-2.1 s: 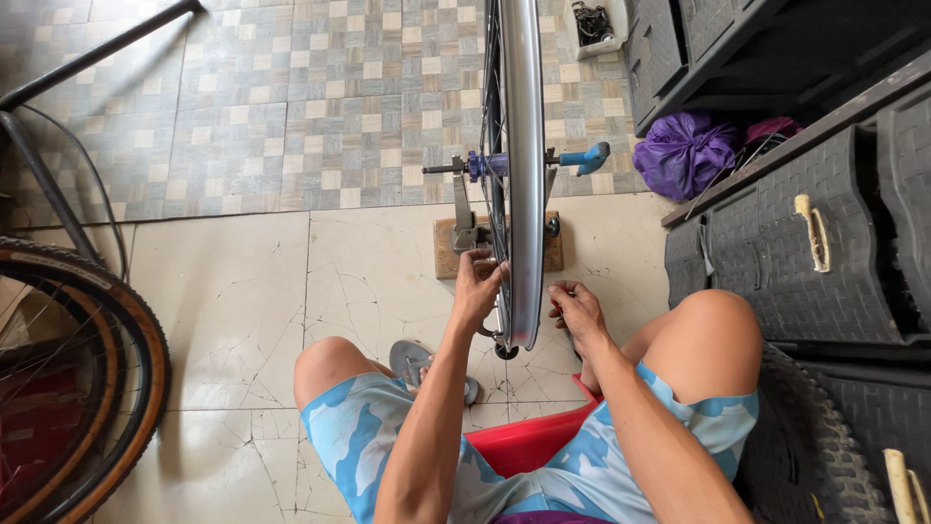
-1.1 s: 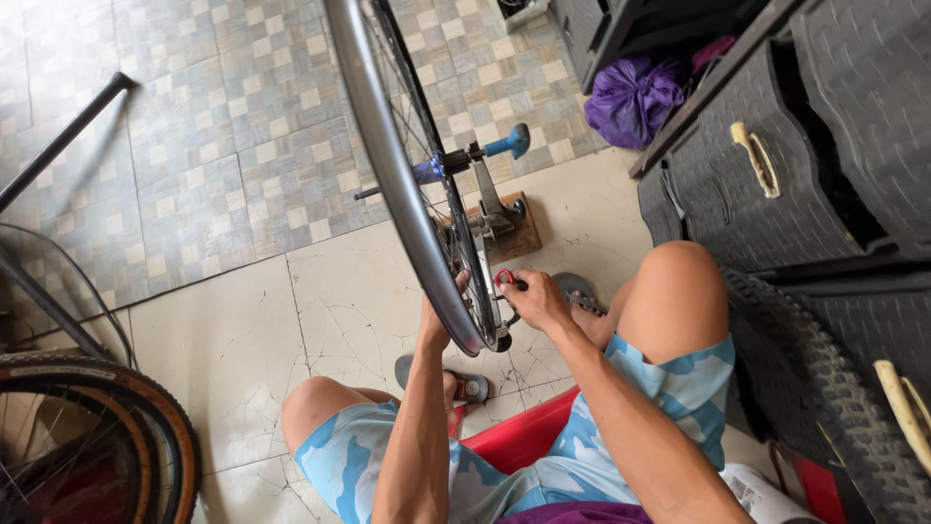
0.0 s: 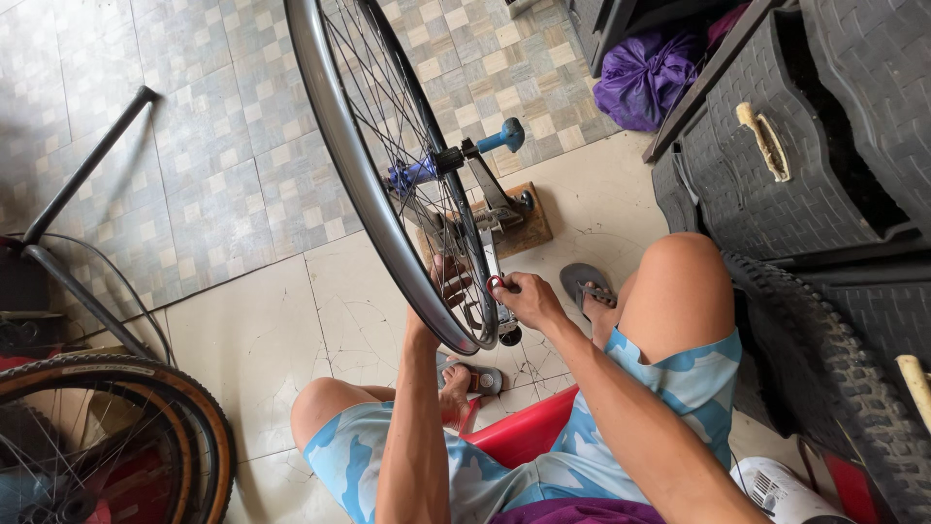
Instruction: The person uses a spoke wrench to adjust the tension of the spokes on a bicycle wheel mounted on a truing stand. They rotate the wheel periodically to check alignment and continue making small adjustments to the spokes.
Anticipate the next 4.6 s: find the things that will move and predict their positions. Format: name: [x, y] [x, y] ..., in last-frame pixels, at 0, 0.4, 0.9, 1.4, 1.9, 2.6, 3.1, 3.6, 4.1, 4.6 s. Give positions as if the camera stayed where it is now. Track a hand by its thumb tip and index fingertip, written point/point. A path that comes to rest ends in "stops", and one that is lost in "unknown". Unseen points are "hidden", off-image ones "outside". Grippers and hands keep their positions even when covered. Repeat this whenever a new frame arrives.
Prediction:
small red spoke wrench: [496, 284] [493, 287] [485, 300] [488, 303] [486, 300] [490, 298] [495, 300] [496, 300] [496, 300] [497, 291]
left hand: [435, 261]/[452, 259] [470, 285]/[471, 279] [478, 292]/[482, 292] [482, 301]/[486, 305] [477, 297]/[469, 311] [483, 288]/[483, 288] [486, 294]/[486, 294] [483, 290]/[475, 302] [483, 297]/[474, 305] [492, 294]/[479, 299]
right hand: [495, 291]/[501, 289] [495, 296]/[502, 291] [485, 311]/[492, 304] [486, 315]/[486, 309] [489, 312]/[489, 312] [488, 311]/[495, 307] [496, 307]/[490, 299] [485, 318]/[499, 303] [488, 312]/[502, 305] [501, 293]/[503, 281]

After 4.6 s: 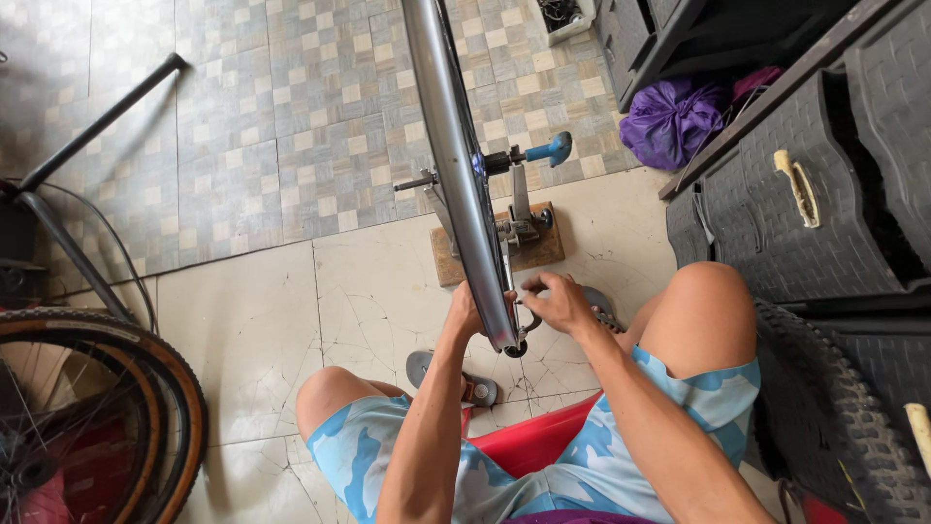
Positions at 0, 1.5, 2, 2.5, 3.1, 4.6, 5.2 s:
silver-rimmed bicycle wheel: [464, 169] [486, 166] [476, 170] [489, 167] [469, 165] [458, 169] [461, 169]
small red spoke wrench: [519, 294] hidden [536, 267] [540, 275] [519, 296] [526, 304] hidden
left hand: [515, 296]/[500, 299] [495, 279]/[494, 289] [496, 283]/[492, 275] [500, 283]/[485, 257] [506, 282]/[505, 285] [517, 295]/[503, 306] [509, 285]/[494, 286]
right hand: [524, 295]/[526, 286] [517, 303]/[516, 300] [539, 272]/[541, 272] [539, 282]/[544, 280] [521, 302]/[525, 302] [518, 312]/[521, 309] [511, 315]/[520, 307]

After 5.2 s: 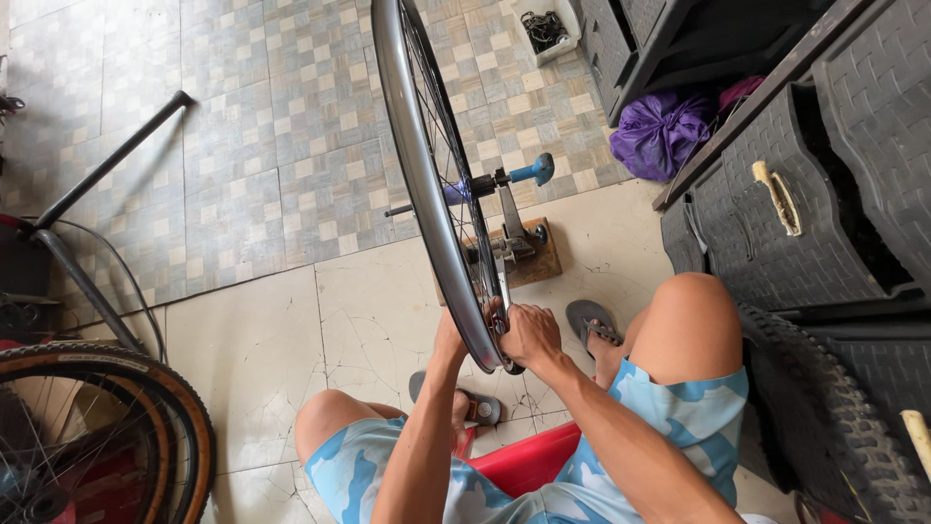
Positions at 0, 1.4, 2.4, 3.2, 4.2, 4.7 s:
silver-rimmed bicycle wheel: [442, 192] [439, 192] [438, 192] [446, 189] [455, 190] [467, 185]
small red spoke wrench: hidden [509, 315] [503, 318] [522, 283] [518, 293] [530, 301]
left hand: [496, 302]/[482, 303] [496, 293]/[492, 294] [501, 319]/[494, 323] [499, 292]/[501, 295] [486, 296]/[489, 288] [472, 296]/[486, 295]
right hand: [501, 331]/[510, 323] [503, 314]/[504, 315] [502, 330]/[497, 317] [523, 291]/[528, 289] [519, 300]/[523, 298] [515, 310]/[524, 305]

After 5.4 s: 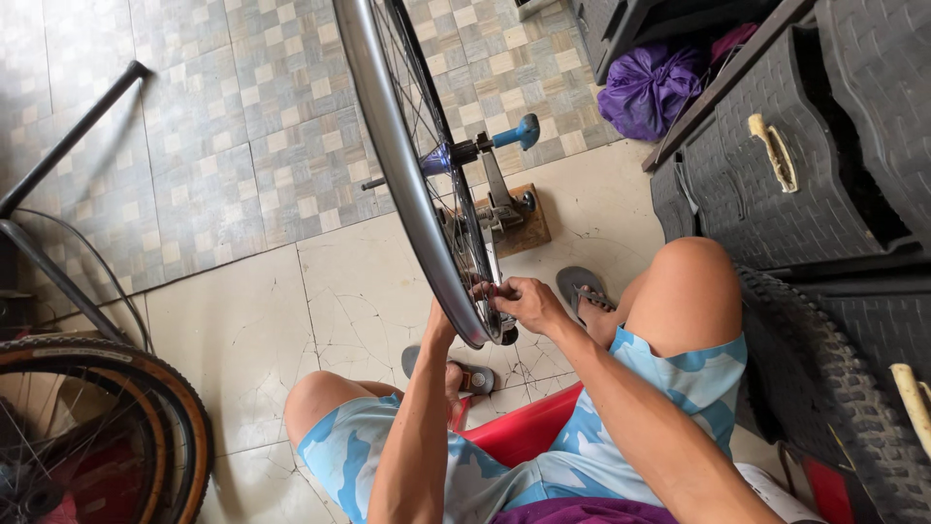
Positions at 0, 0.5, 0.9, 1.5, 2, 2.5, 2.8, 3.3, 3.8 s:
left hand: [481, 282]/[480, 280] [491, 295]/[484, 297] [485, 289]/[478, 291] [376, 304]/[430, 272] [470, 293]/[472, 292] [496, 304]/[486, 304] [490, 294]/[488, 300] [484, 283]/[485, 292] [467, 272]/[476, 277]
right hand: [494, 301]/[498, 300] [493, 307]/[498, 301] [498, 302]/[505, 296] [492, 310]/[507, 300] [494, 304]/[491, 305] [496, 311]/[503, 302] [489, 312]/[504, 303] [481, 309]/[503, 298] [484, 309]/[481, 312]

